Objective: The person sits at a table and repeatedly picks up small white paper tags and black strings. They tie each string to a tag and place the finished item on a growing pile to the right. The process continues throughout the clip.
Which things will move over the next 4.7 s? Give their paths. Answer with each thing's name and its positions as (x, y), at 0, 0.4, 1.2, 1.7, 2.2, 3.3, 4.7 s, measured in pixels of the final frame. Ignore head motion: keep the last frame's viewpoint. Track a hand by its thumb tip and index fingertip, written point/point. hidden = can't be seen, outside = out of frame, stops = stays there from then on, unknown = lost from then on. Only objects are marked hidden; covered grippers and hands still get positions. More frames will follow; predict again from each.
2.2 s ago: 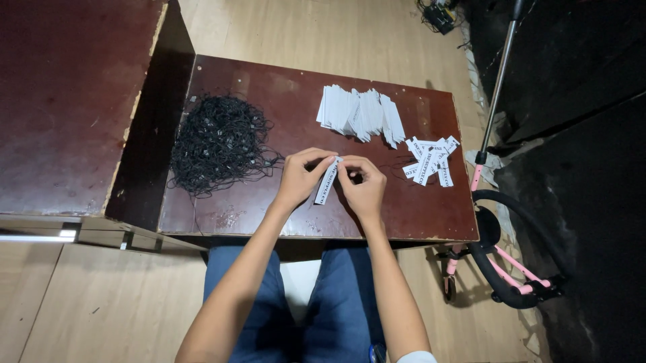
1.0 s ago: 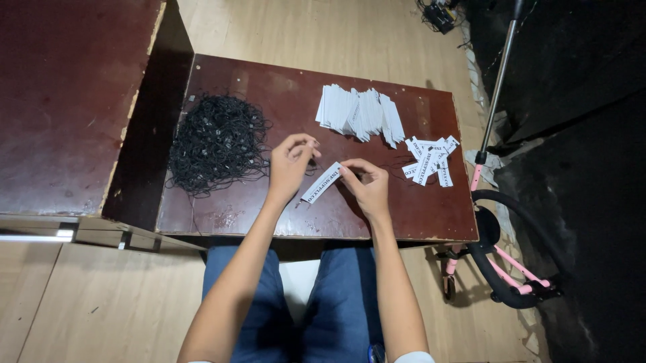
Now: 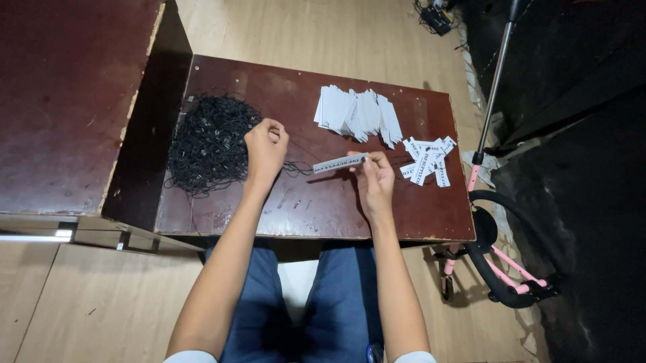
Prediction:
white printed paper tag: (339, 162) (342, 162) (344, 168) (415, 163) hidden (417, 163) (417, 163)
thin black string: (325, 144) (365, 156) (361, 154) (432, 149) hidden hidden hidden
left hand: (282, 131)/(284, 132) (345, 171)/(349, 148) (305, 172)/(309, 169) (305, 171)/(307, 167) (305, 170)/(306, 169) (304, 163)/(305, 159) (289, 149)/(289, 143)
right hand: (366, 158)/(365, 157) (367, 153)/(367, 150) (362, 154)/(363, 148) (435, 150)/(436, 146) (393, 140)/(397, 131) (370, 135)/(367, 131) (311, 172)/(311, 171)

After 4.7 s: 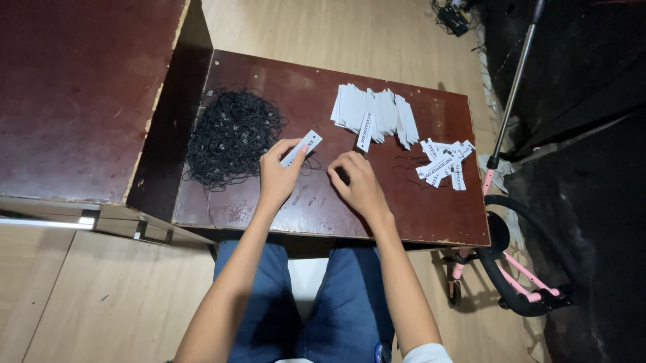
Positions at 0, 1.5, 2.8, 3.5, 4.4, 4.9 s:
white printed paper tag: (301, 149) (303, 149) (313, 162) (311, 171) (313, 186) (311, 194)
thin black string: (323, 168) (321, 159) (346, 168) (343, 166) (337, 171) (332, 171)
left hand: (307, 147)/(307, 141) (308, 151)/(307, 142) (319, 161)/(326, 155) (304, 148)/(324, 160) (322, 178)/(327, 163) (323, 179)/(327, 169)
right hand: (328, 171)/(328, 169) (323, 156)/(325, 155) (331, 157)/(332, 157) (329, 159)/(332, 148) (332, 173)/(331, 168) (327, 177)/(326, 171)

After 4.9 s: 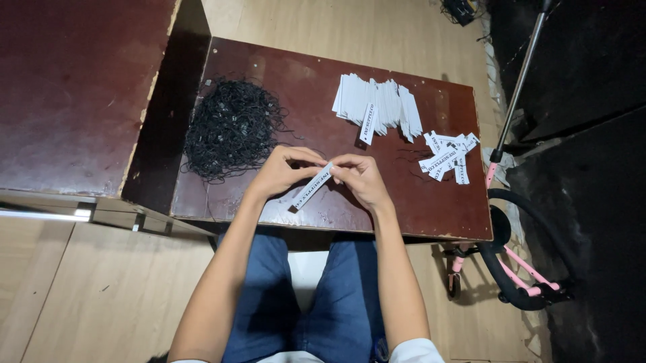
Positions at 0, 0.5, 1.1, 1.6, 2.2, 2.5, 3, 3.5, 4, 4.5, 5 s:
white printed paper tag: (312, 187) (311, 178) (336, 188) (359, 175) (418, 168) (433, 163) (433, 160) stops
white printed paper tag: (368, 123) (368, 123) (368, 123) (368, 123) (368, 123) (368, 123) (368, 123) (369, 124) (361, 128) (330, 152) (310, 131)
thin black string: (333, 163) (329, 161) (330, 157) (341, 154) (443, 161) (452, 150) hidden hidden hidden hidden hidden
left hand: (324, 172)/(329, 161) (322, 163)/(323, 157) (296, 137)/(296, 135) (295, 142)/(295, 140) (300, 139)/(306, 142) (302, 140)/(307, 143) (304, 141)/(308, 144) (303, 141)/(308, 145) (304, 142)/(309, 145) (320, 151)/(320, 125) (305, 137)/(303, 130)
right hand: (328, 169)/(327, 164) (331, 168)/(331, 161) (356, 179)/(357, 171) (383, 170)/(383, 166) (442, 159)/(444, 155) (447, 151)/(447, 144) (413, 138)/(415, 135) (369, 146)/(370, 136) (376, 143)/(373, 137) (346, 162)/(344, 154) (341, 152)/(338, 142)

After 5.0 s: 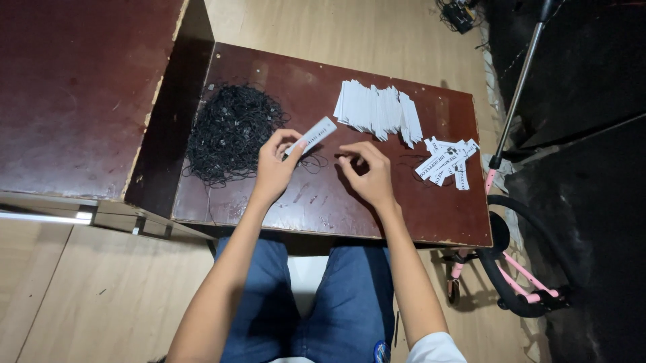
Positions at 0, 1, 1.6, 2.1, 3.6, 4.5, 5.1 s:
white printed paper tag: (311, 137) (285, 126) (286, 126) (282, 126) (315, 156) (310, 178) (311, 177)
thin black string: hidden (297, 141) (330, 151) (304, 136) (348, 157) (337, 160) (328, 158)
left hand: (306, 143)/(304, 135) (281, 133)/(275, 130) (282, 132)/(276, 129) (281, 133)/(275, 129) (313, 162)/(314, 155) (324, 163)/(331, 153) (315, 154)/(319, 148)
right hand: (341, 158)/(340, 148) (303, 146)/(302, 140) (364, 172)/(366, 169) (300, 139)/(300, 133) (339, 149)/(340, 148) (327, 162)/(333, 152) (331, 163)/(333, 156)

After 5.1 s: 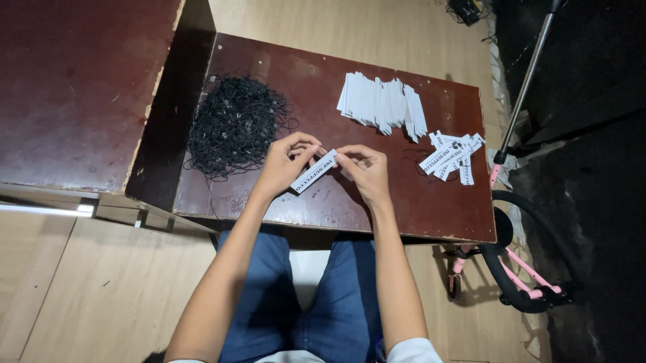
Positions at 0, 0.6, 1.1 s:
white printed paper tag: (314, 171) (339, 173) (365, 153)
thin black string: (331, 152) (334, 144) (342, 135)
left hand: (318, 147)/(322, 142) (291, 128)/(294, 125) (282, 128)/(286, 125)
right hand: (334, 157)/(335, 150) (362, 159)/(362, 155) (388, 144)/(386, 141)

